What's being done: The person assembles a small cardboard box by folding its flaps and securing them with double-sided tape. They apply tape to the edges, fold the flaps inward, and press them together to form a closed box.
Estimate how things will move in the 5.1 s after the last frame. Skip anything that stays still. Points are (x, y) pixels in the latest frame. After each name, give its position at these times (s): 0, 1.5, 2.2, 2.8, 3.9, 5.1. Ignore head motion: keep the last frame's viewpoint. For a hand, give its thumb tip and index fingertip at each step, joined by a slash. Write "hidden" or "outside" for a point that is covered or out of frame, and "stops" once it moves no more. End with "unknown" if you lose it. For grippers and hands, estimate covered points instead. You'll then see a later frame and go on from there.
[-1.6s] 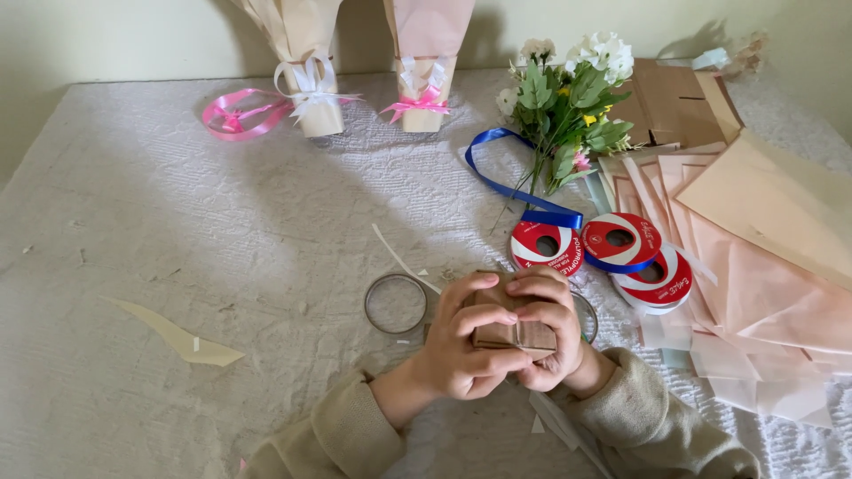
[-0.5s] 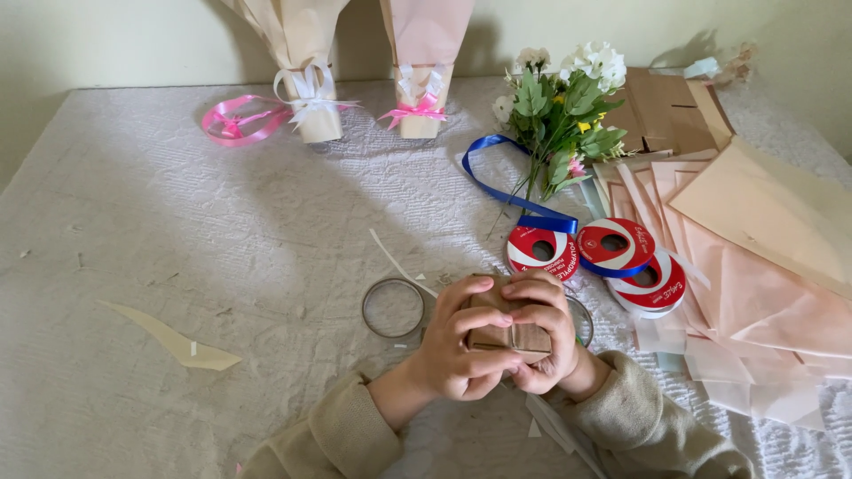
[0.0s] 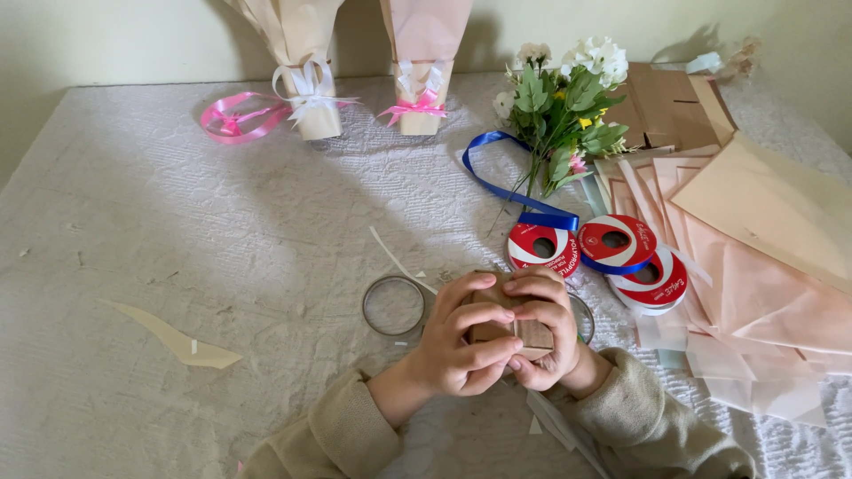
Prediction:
left hand: (505, 351)/(516, 345) (499, 355)/(521, 348) (500, 358)/(521, 348) (500, 355)/(528, 354) (501, 358)/(528, 358) (498, 355)/(523, 347)

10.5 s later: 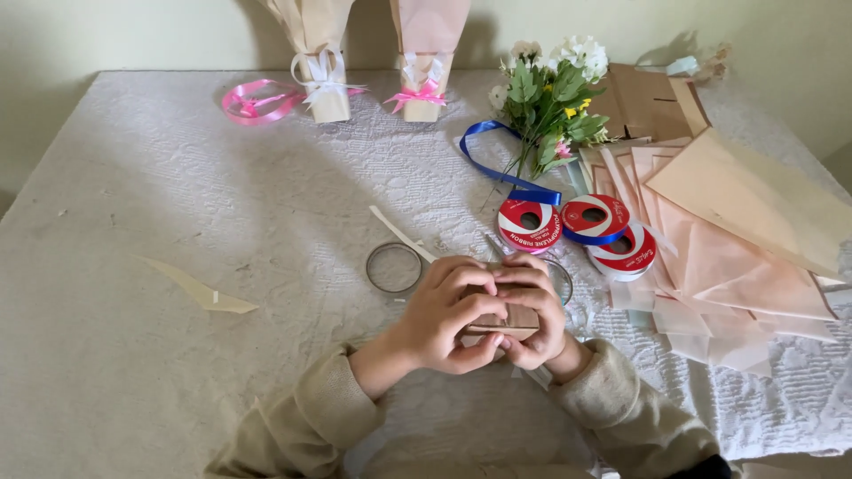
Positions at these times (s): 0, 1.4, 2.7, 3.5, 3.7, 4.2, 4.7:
right hand: (497, 344)/(499, 297) (527, 326)/(502, 293) (527, 327)/(503, 294) (527, 327)/(502, 293) (526, 330)/(500, 293) (527, 338)/(497, 294) (526, 338)/(497, 294)

